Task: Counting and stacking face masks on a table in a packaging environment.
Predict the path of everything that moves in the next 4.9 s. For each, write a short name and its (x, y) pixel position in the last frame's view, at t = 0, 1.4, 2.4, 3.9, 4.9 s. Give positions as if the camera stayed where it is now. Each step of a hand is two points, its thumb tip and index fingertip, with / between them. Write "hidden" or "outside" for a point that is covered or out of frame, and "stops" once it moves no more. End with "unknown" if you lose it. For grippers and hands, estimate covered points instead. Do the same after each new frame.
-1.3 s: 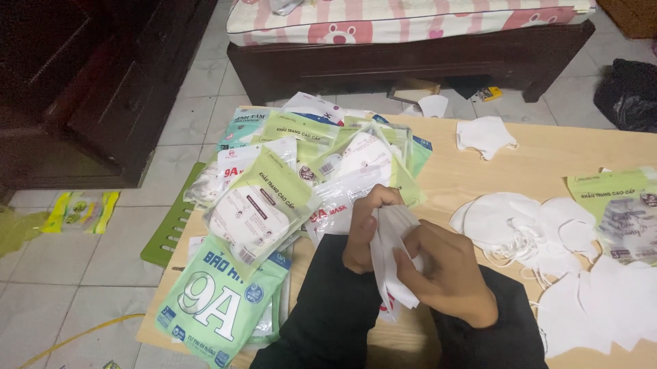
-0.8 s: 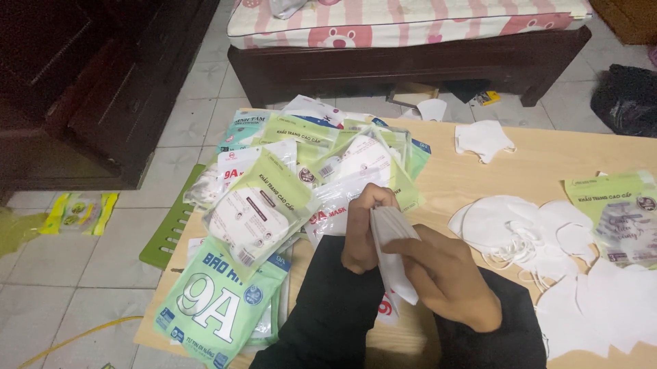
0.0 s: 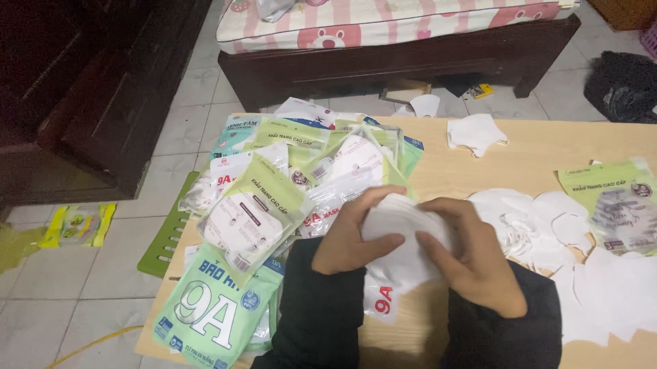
stack of white face masks: (402, 238) (433, 206) (447, 192) (377, 245) (376, 264)
left hand: (405, 232)/(402, 204) (431, 208)/(432, 191) (432, 204)/(420, 176) (371, 197)/(365, 215) (371, 214)/(371, 221)
right hand: (422, 237)/(426, 208) (436, 225)/(436, 164) (451, 186)/(458, 177) (375, 254)/(375, 234) (396, 239)/(376, 246)

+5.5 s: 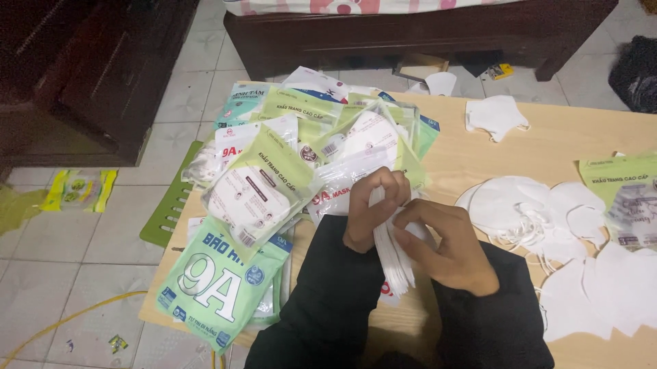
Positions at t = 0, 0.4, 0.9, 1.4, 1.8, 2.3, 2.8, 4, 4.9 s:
left hand: (397, 197)/(390, 205) (386, 192)/(387, 202) (392, 194)/(389, 202) (395, 194)/(389, 203) (395, 197)/(389, 204) (391, 195)/(387, 203) (392, 194)/(387, 203) (391, 192)/(387, 200) (386, 184)/(382, 195)
right hand: (399, 229)/(392, 229) (415, 216)/(405, 206) (393, 241)/(394, 230) (394, 237)/(394, 229) (406, 233)/(402, 224) (414, 232)/(394, 233) (396, 238)/(390, 231) (393, 245)/(392, 239) (396, 247)/(389, 233)

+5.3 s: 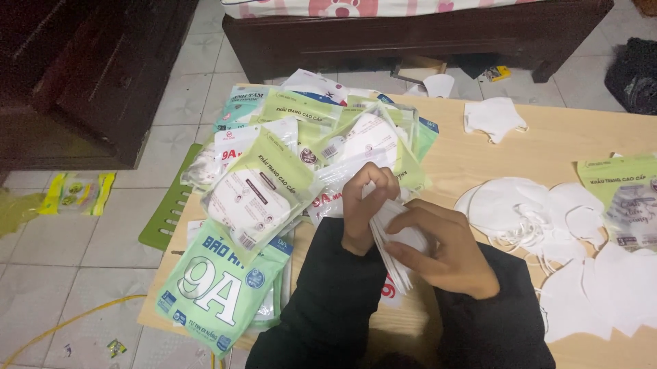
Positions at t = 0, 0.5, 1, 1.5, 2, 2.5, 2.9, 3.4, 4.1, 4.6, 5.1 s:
right hand: (391, 243)/(389, 234) (396, 238)/(396, 239) (405, 229)/(403, 234) (412, 236)/(394, 241) (396, 239)/(393, 240) (409, 233)/(401, 232) (408, 246)/(396, 250) (390, 251)/(403, 254) (399, 247)/(403, 248) (415, 248)/(392, 244) (398, 248)/(389, 244)

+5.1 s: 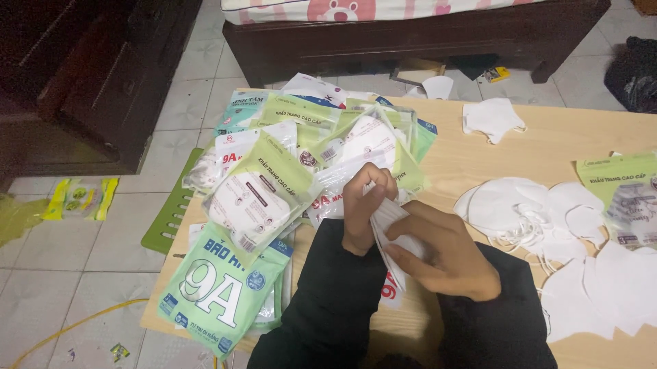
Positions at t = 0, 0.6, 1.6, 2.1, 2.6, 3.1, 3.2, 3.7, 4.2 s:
stack of white face masks: (394, 236) (392, 235) (430, 207) (433, 197) (433, 196) (446, 196) (448, 199) (398, 166) (389, 161)
light green mask packet: (623, 199) (623, 199) (623, 199) (623, 199) (623, 199) (623, 199) (623, 199) (624, 198) (641, 197)
left hand: (379, 183)/(380, 195) (379, 182)/(380, 194) (415, 203)/(404, 167) (430, 209)/(425, 164) (440, 197)/(440, 182) (434, 202)/(428, 173) (433, 203)/(429, 178) (393, 176)/(374, 146) (382, 173)/(363, 145)
right hand: (395, 246)/(386, 242) (405, 235)/(391, 232) (455, 192)/(490, 160) (441, 202)/(446, 188) (426, 207)/(434, 185) (461, 203)/(469, 185) (460, 202)/(468, 179) (653, 219)/outside outside

